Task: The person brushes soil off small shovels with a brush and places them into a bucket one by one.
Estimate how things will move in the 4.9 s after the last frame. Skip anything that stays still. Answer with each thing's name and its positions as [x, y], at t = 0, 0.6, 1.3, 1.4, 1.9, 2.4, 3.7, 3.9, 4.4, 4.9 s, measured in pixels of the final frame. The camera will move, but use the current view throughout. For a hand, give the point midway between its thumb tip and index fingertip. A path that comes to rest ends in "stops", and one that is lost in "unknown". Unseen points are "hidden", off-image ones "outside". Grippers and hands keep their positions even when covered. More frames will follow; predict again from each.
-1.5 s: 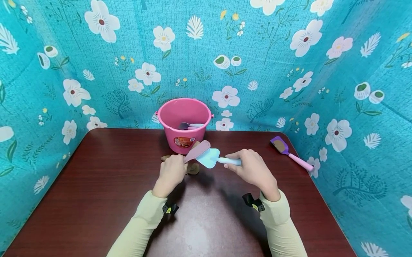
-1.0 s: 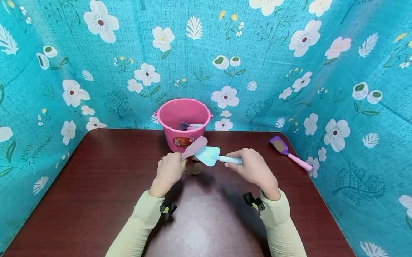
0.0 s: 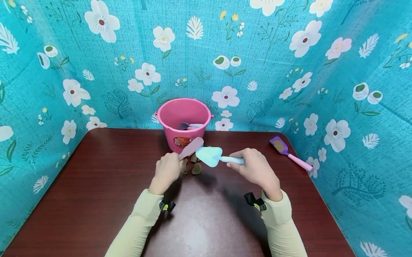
pink brush: [189, 149] [203, 154] [189, 148] [187, 147] [183, 140] [184, 138] [195, 148] [193, 147] [202, 150] [193, 147]
light blue shovel: [220, 158] [220, 156] [220, 156] [219, 158] [219, 147] stops
left hand: [184, 162] [196, 167] [183, 161] [181, 160] [178, 156] [178, 154] [190, 161] [186, 160] [195, 162] [187, 159]
right hand: [231, 164] [231, 162] [231, 162] [231, 163] [233, 154] [231, 155] [230, 159] stops

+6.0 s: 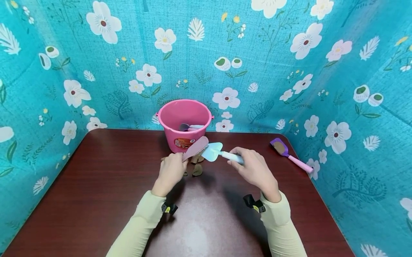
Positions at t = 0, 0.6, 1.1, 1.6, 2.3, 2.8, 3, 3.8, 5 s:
pink brush: [194, 148] [185, 143] [205, 153] [191, 147] [204, 153] [191, 149] [193, 148] [191, 148] [190, 151]
light blue shovel: [220, 153] [221, 153] [221, 152] [221, 152] [219, 153] [220, 154] [220, 153] [222, 153] [188, 114]
left hand: [188, 161] [181, 158] [199, 168] [186, 162] [198, 169] [187, 163] [189, 163] [187, 164] [185, 166]
right hand: [232, 160] [233, 161] [233, 161] [234, 160] [231, 160] [232, 161] [232, 161] [234, 160] [195, 114]

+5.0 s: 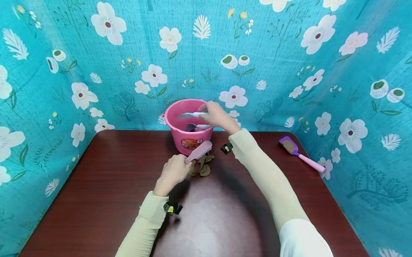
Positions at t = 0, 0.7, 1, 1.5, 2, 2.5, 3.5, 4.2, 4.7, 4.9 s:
pink brush: [198, 152] [197, 153] [197, 152] [197, 152] [198, 152] [198, 152] [198, 151] [211, 159] stops
light blue shovel: [194, 114] [189, 128] [188, 128] [201, 129] stops
purple shovel with pink handle: [299, 155] [299, 155] [299, 155] [299, 155] [299, 155] [306, 158] [255, 165] [234, 165] [237, 164] [236, 162]
brown soil clump: [288, 146] [288, 146] [288, 146] [288, 146] [288, 146] [288, 146] [233, 154] [208, 153] stops
left hand: [193, 167] [193, 166] [192, 166] [192, 166] [193, 167] [194, 167] [195, 165] [205, 171] [203, 172] [201, 170]
right hand: [201, 114] [192, 126] [191, 129] [199, 112] [280, 133] [310, 163] [256, 163] [236, 167] stops

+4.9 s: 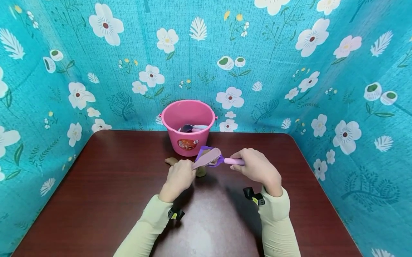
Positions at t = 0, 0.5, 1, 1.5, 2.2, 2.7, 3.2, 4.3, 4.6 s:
pink brush: [205, 158] [197, 154] [197, 154] [213, 164] [201, 157] [206, 158] [209, 161] [209, 161] [201, 156]
brown soil clump: [207, 153] [212, 157] [213, 156] [212, 155] [217, 156] [218, 157] [213, 151] [211, 154] [213, 157]
left hand: [196, 171] [190, 167] [191, 167] [207, 177] [192, 170] [199, 171] [200, 173] [200, 174] [192, 169]

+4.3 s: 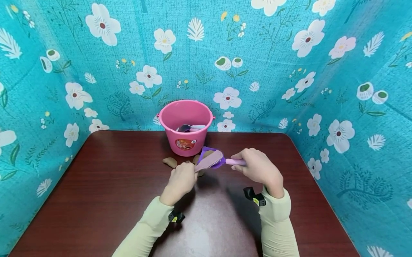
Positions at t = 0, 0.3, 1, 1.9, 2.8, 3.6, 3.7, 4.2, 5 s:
pink brush: [207, 161] [199, 156] [211, 163] [198, 152] [190, 148] [206, 160] [205, 159] [188, 148] [207, 160]
brown soil clump: [209, 153] [210, 157] [209, 155] [209, 156] [208, 155] [205, 153] [205, 152] [213, 164] [226, 184]
left hand: [198, 174] [190, 169] [202, 176] [191, 166] [185, 163] [197, 173] [195, 172] [184, 164] [199, 174]

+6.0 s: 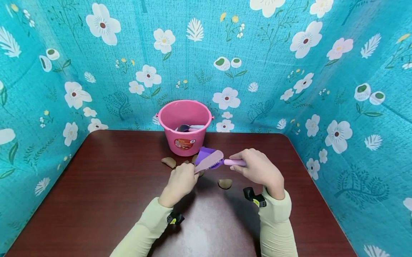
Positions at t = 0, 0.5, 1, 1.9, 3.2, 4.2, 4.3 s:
pink brush: [207, 161] [188, 150] [207, 160] [208, 158] [208, 158] [203, 157] [202, 157]
left hand: [200, 175] [183, 164] [201, 174] [201, 172] [199, 172] [195, 171] [194, 171]

